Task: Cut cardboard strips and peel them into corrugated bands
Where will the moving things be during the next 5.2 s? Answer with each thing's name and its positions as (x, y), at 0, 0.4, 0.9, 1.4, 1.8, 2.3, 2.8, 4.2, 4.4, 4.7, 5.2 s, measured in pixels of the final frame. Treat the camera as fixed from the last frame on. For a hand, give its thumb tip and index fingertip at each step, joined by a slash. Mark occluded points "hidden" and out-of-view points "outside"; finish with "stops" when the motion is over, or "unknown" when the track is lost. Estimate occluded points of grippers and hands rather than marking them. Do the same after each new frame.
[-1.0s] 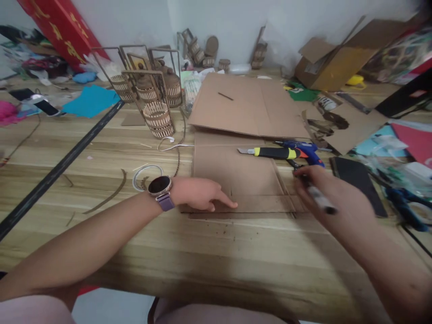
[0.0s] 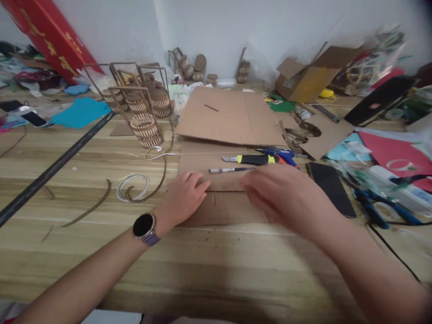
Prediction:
yellow and black utility knife: (252, 159) (248, 158) (253, 186) (246, 200) (246, 204) (246, 206) (260, 214) (234, 214) (234, 214) (227, 213) (225, 213)
left hand: (206, 193)/(209, 187) (214, 224)/(217, 215) (212, 219)/(216, 210) (211, 218)/(217, 210) (207, 216)/(212, 207) (208, 219)/(213, 209) (207, 212)/(212, 206) (220, 197)/(220, 178) stops

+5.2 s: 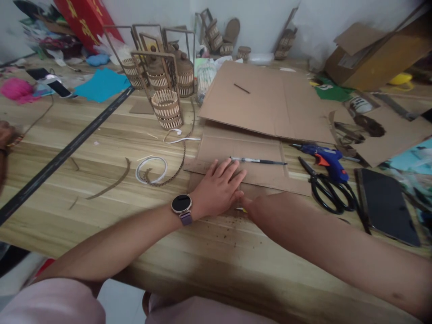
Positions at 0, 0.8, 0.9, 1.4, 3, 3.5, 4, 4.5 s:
yellow and black utility knife: (246, 212) (248, 213) (248, 213) (252, 214) (287, 224) (299, 227) (304, 229) (310, 232)
left hand: (241, 193)/(244, 173) (242, 194)/(244, 174) (242, 195)/(244, 174) (242, 196)/(244, 175) (241, 196)/(251, 184) (240, 195)/(250, 184) (239, 194)/(250, 183) (240, 193)/(247, 178)
right hand: (242, 214)/(242, 212) (271, 210)/(254, 213) (273, 211)/(256, 214) (275, 212)/(258, 214) (308, 220)/(279, 214) (325, 224)/(290, 217) unknown

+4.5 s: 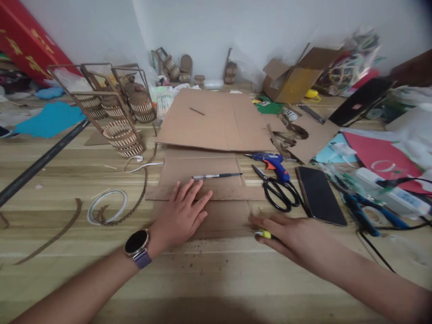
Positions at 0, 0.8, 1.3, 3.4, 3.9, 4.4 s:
yellow and black utility knife: (269, 236) (238, 228) (206, 231) (230, 232) (313, 252) (223, 234)
left hand: (205, 211)/(211, 194) (194, 210)/(198, 191) (196, 212)/(199, 192) (198, 214)/(202, 194) (203, 214)/(207, 194) (202, 208)/(207, 193)
right hand: (265, 234)/(254, 224) (233, 230)/(238, 224) (207, 236)/(210, 227) (238, 228)/(235, 232) (288, 203)/(285, 216) (222, 237)/(224, 237)

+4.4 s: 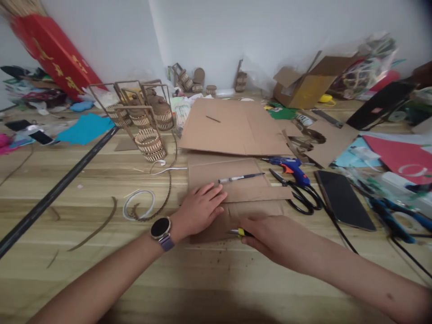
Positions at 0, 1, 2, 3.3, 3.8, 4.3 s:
yellow and black utility knife: (246, 234) (219, 232) (217, 232) hidden (244, 234) hidden
right hand: (245, 237)/(247, 237) (222, 236)/(221, 225) (221, 233)/(220, 222) unknown

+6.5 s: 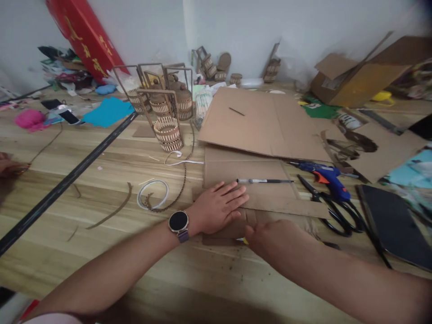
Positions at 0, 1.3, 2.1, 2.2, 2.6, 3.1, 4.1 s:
yellow and black utility knife: (246, 241) (291, 198) stops
black smartphone: (396, 225) (404, 216) outside outside outside (389, 203) (398, 208)
left hand: (241, 214)/(246, 197) (230, 201)/(231, 200) (229, 202)/(231, 200) (229, 202)/(231, 200) stops
right hand: (266, 237)/(256, 241) (391, 209)/(392, 225) outside outside outside/(412, 187) outside/(364, 189) (414, 197)/(391, 207)

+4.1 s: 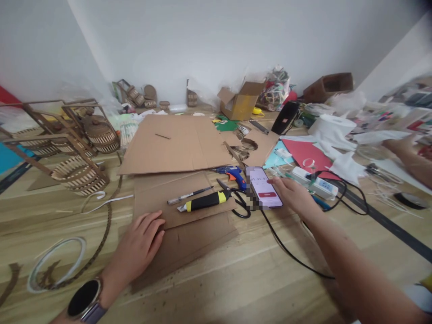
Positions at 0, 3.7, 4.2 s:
yellow and black utility knife: (204, 202) (204, 202) (196, 213)
long cardboard strip: (182, 219) (168, 237) (172, 232)
left hand: (162, 230)/(165, 223) (132, 301)/(139, 276) (128, 298)/(124, 265)
right hand: (270, 176)/(267, 185) (224, 237)/(220, 227) (197, 220)/(195, 214)

